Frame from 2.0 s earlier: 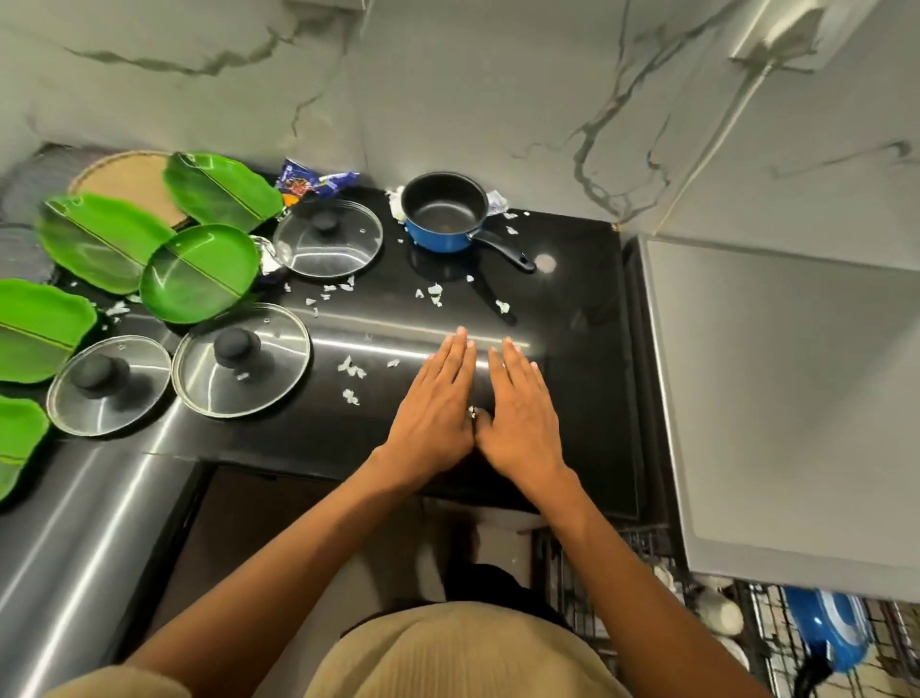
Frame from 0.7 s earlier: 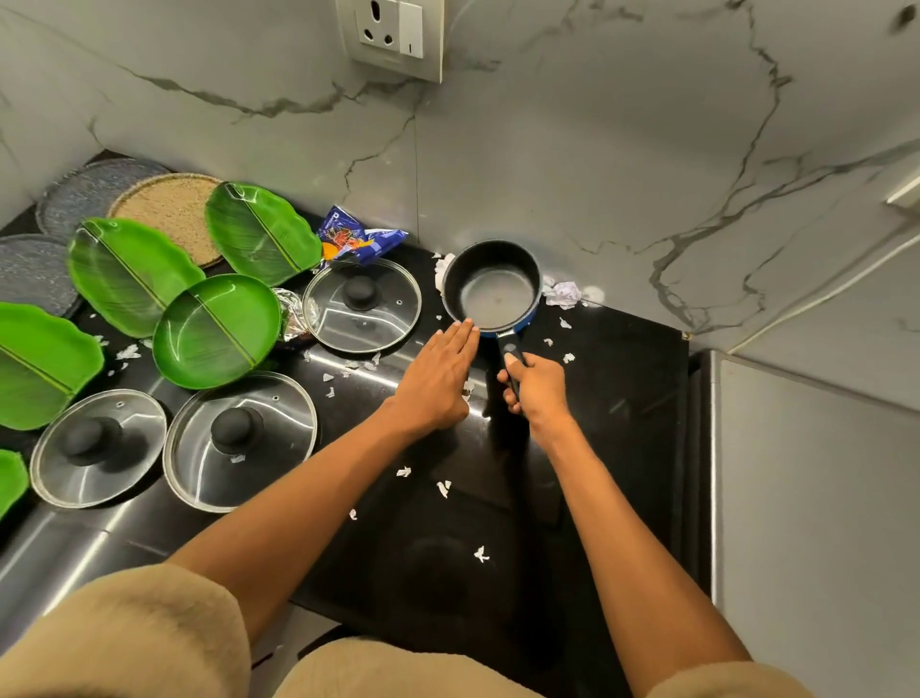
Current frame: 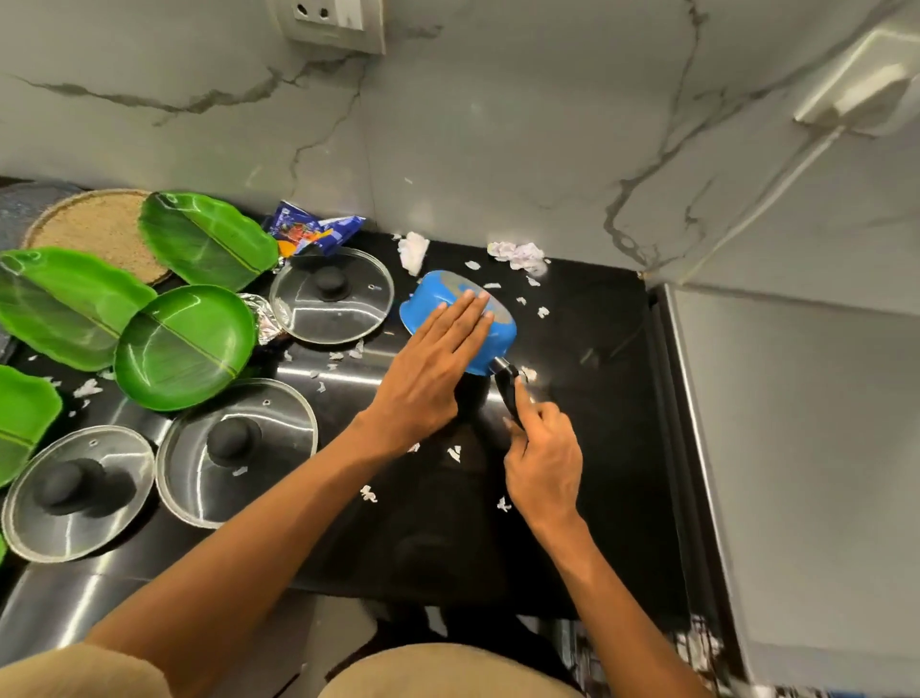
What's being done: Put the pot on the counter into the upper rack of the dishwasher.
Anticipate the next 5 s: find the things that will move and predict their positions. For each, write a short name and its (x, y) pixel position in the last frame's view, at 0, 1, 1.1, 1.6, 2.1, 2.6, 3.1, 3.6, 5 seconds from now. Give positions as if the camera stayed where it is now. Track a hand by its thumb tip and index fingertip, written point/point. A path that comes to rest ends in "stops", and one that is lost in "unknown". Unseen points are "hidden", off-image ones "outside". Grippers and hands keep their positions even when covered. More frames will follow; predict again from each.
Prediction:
small blue saucepan with black handle: (459, 319) outside outside outside outside outside outside stops
left hand: (445, 375)/(486, 311) outside outside outside outside outside outside outside outside
right hand: (514, 426)/(521, 377) outside outside outside outside outside outside outside outside

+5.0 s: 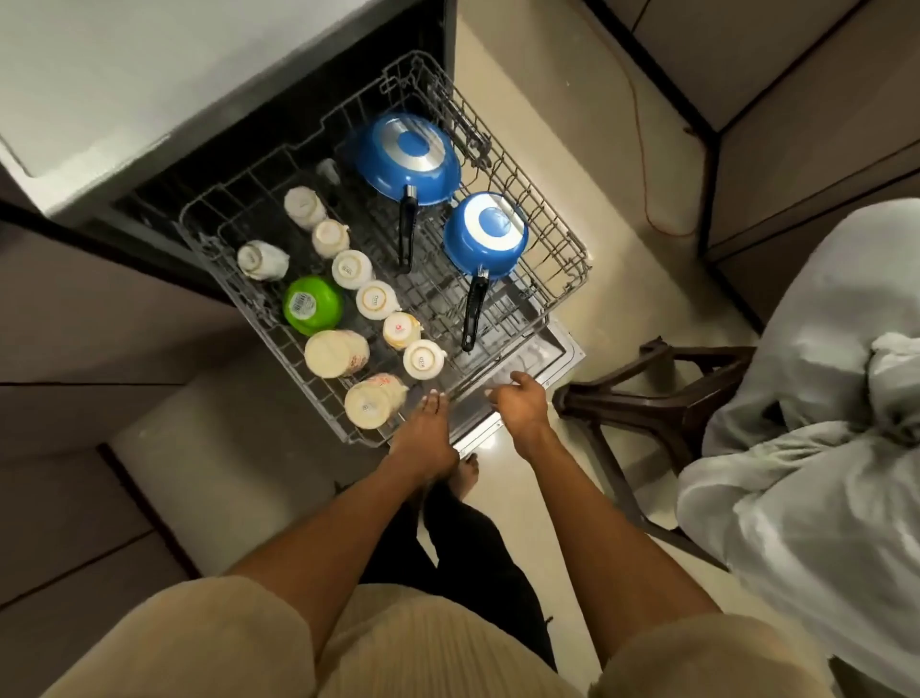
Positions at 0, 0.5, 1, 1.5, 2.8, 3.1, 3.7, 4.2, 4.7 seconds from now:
upper dishwasher wire rack: (385, 252) (390, 252) (391, 249) (386, 239) (312, 143) (307, 140) stops
left hand: (451, 444)/(436, 388) (428, 446)/(431, 445) (417, 410)/(423, 402) (409, 406)/(419, 411) (270, 204)/(262, 187) (270, 202)/(258, 184) (269, 202)/(266, 196) (269, 200)/(263, 189) (294, 278)/(234, 234)
right hand: (494, 401)/(514, 381) (494, 382)/(493, 381) (505, 353)/(496, 352) (505, 311)/(493, 315) (369, 158)/(359, 146) (371, 151)/(359, 141) (354, 169)/(341, 133) (367, 193)/(346, 129) (357, 230)/(339, 191)

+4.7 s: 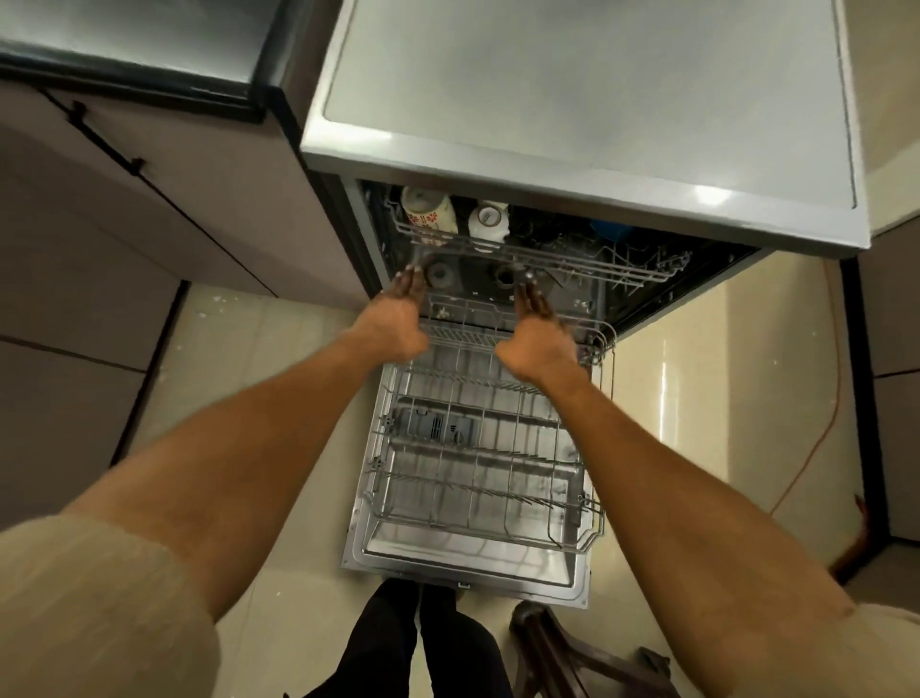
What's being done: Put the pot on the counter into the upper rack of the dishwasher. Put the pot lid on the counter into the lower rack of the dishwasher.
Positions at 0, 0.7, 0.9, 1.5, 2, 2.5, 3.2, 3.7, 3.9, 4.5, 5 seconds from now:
left hand: (421, 333)/(414, 262) (169, 425)/(94, 320) outside outside outside outside outside outside outside outside outside
right hand: (505, 347)/(523, 303) (136, 433)/(149, 305) outside outside outside outside outside outside outside outside outside

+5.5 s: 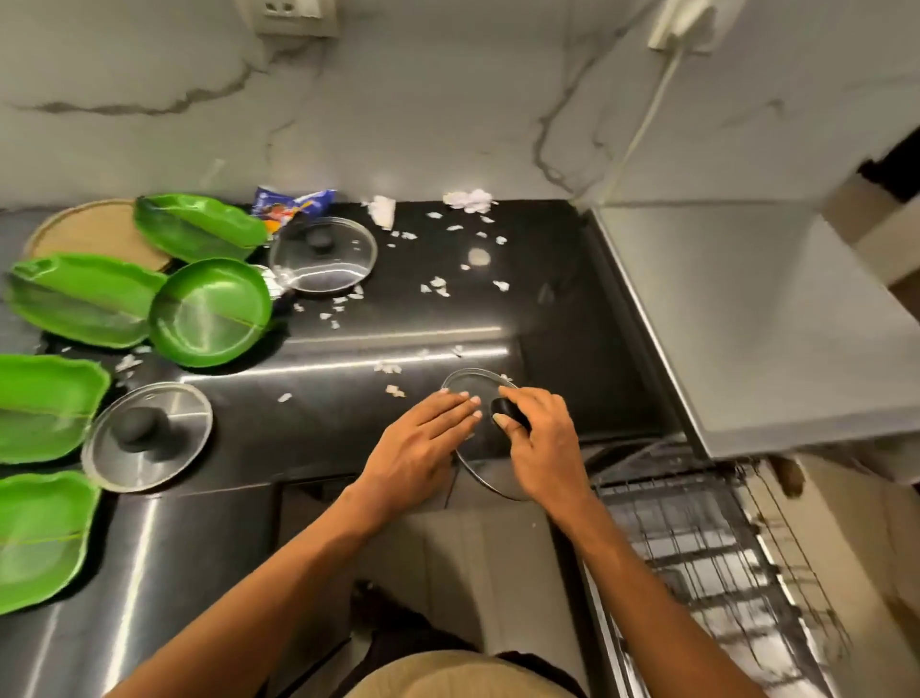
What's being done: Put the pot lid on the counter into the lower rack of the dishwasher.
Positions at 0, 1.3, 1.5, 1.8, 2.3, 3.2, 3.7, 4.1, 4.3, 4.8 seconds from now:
large glass lid with black knob: (493, 433) (803, 597) (821, 581) (827, 587) (847, 628) (857, 612) (831, 607) (813, 609) (801, 614) (795, 610)
left hand: (444, 430)/(475, 412) (801, 570)/(833, 583) (813, 554)/(843, 566) (829, 565)/(861, 576) (869, 615)/(878, 621) (856, 589)/(866, 606) (837, 588)/(849, 603) (824, 595)/(831, 603) (816, 596)/(821, 602) (778, 590)/(800, 581)
right hand: (502, 420)/(502, 390) (872, 620)/(846, 603) (886, 596)/(862, 586) (865, 615)/(869, 595) (891, 684)/(888, 641) (899, 650)/(888, 638) (869, 640)/(862, 628) (853, 643)/(845, 628) (840, 647)/(831, 627) (818, 661)/(845, 644)

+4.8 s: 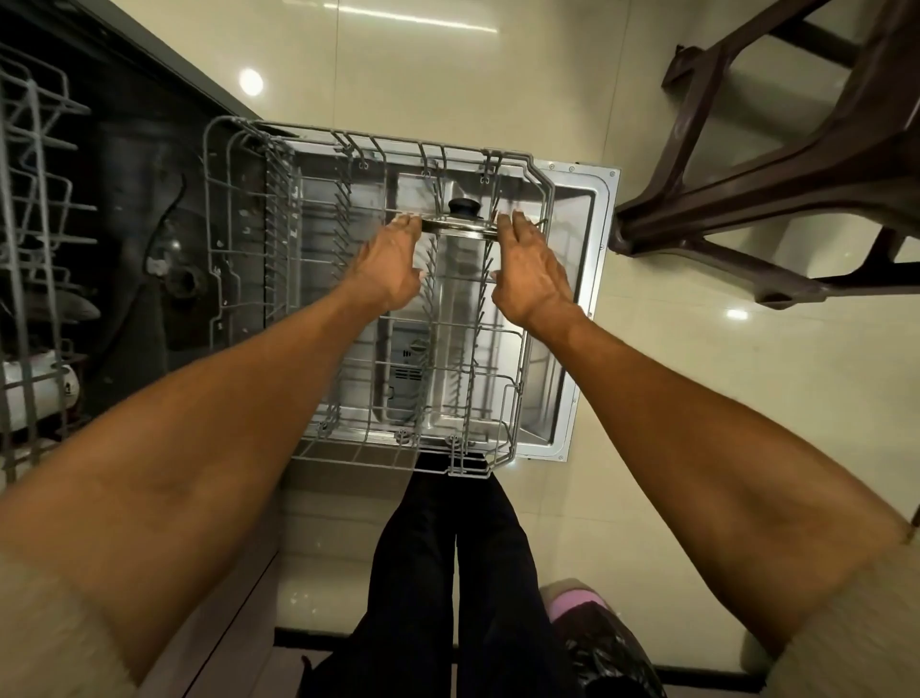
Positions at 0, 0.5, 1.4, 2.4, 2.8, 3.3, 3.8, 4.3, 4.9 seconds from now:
left hand: (412, 274)/(412, 212) (434, 284)/(432, 201) (341, 475)/(269, 398) outside outside outside outside outside outside
right hand: (512, 284)/(509, 211) (486, 296)/(493, 216) (314, 502)/(298, 406) outside outside outside outside outside outside

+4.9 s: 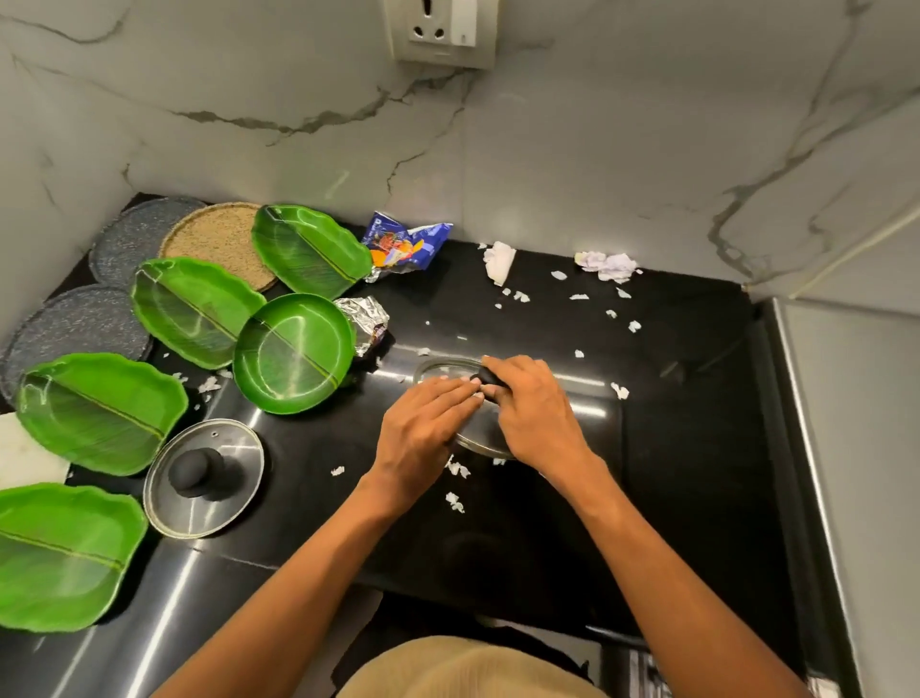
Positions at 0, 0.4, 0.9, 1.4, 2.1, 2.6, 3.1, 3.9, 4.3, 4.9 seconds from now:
medium glass lid with black knob: (474, 407) (534, 506) outside outside outside outside outside outside outside outside
left hand: (464, 401)/(477, 393) (508, 482)/(525, 481) outside outside outside outside outside outside outside outside
right hand: (496, 385)/(488, 373) (575, 532)/(567, 493) outside outside outside outside outside outside outside outside

